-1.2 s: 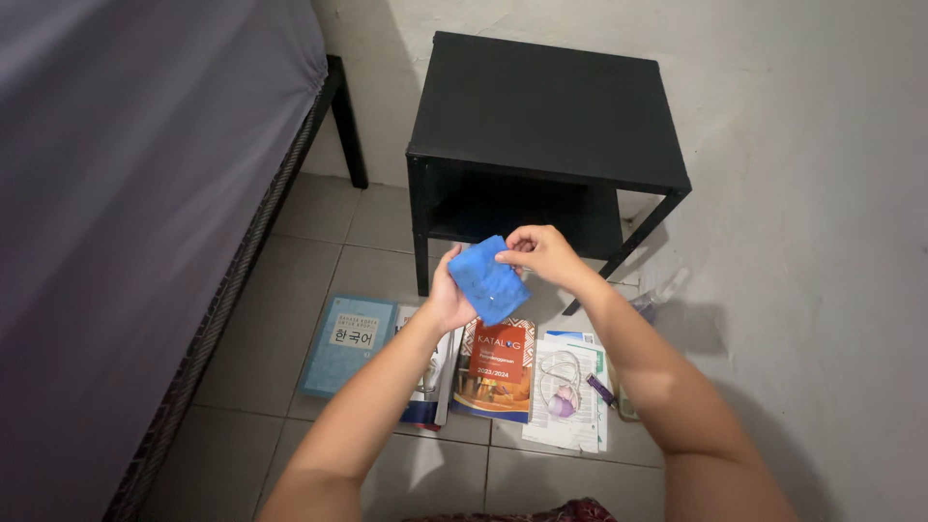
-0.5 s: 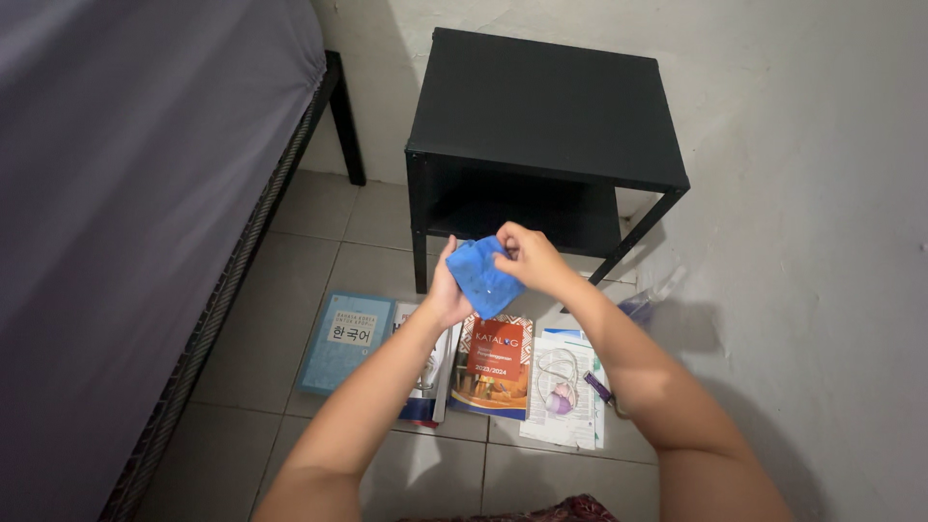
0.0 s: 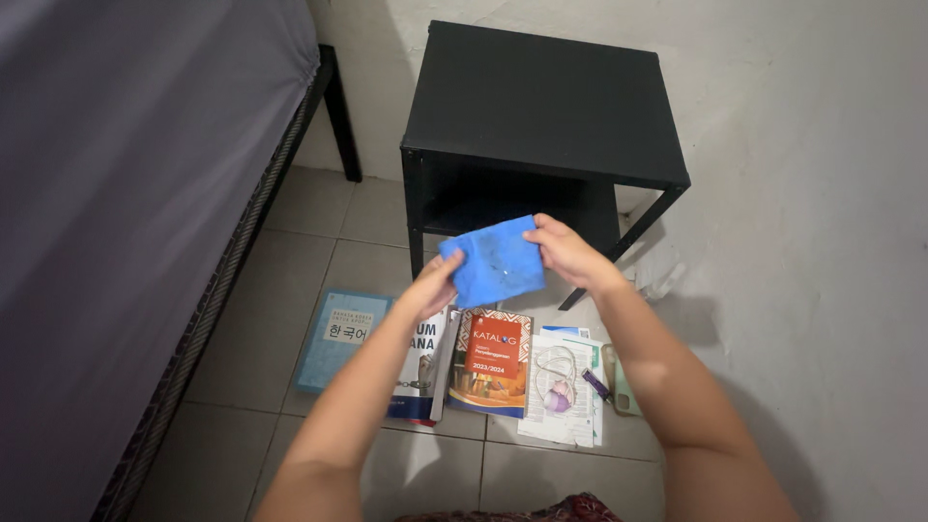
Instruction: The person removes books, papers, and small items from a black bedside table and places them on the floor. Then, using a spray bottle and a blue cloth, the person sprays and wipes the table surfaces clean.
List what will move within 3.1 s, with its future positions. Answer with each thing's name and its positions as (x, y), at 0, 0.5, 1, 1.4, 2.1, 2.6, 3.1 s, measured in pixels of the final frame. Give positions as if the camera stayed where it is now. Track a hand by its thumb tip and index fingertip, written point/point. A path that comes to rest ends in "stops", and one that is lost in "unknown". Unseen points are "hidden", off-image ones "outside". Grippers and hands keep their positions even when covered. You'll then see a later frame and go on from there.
blue cloth: (494, 262) (494, 277) (503, 257) (510, 248) (648, 210) (605, 254) (592, 278)
left hand: (459, 250)/(476, 248) (466, 279)/(468, 272) (476, 231)/(495, 238) (496, 254)/(493, 242) (429, 185)/(400, 138) (429, 176)/(415, 160) (434, 172)/(419, 154)
right hand: (528, 234)/(521, 232) (528, 247)/(524, 237) (500, 249)/(504, 238) (526, 226)/(515, 220) (648, 239)/(640, 203) (603, 273)/(603, 248) (589, 291)/(578, 274)

